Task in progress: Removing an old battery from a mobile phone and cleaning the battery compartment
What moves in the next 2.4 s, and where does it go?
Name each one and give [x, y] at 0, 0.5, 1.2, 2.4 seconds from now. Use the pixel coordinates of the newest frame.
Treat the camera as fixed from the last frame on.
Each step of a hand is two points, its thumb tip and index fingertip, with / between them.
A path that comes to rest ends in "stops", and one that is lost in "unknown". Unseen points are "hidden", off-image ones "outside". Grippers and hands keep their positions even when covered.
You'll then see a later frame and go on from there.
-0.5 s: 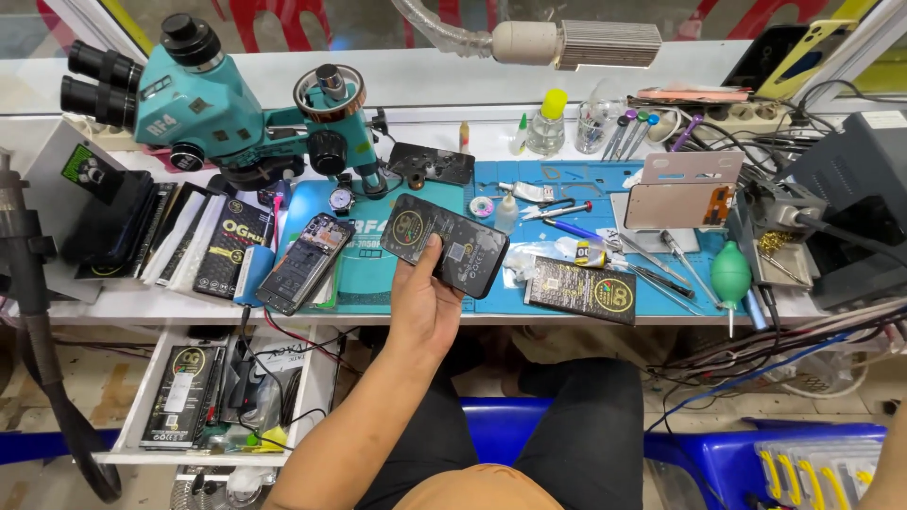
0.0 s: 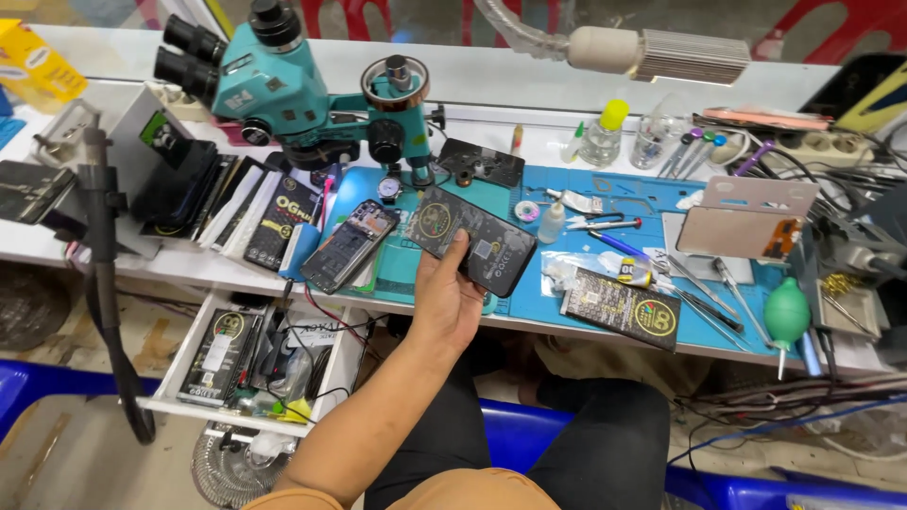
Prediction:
left hand: [462, 229]/[454, 221] [461, 237]/[444, 212] [458, 245]/[436, 214] [462, 241]/[446, 217]

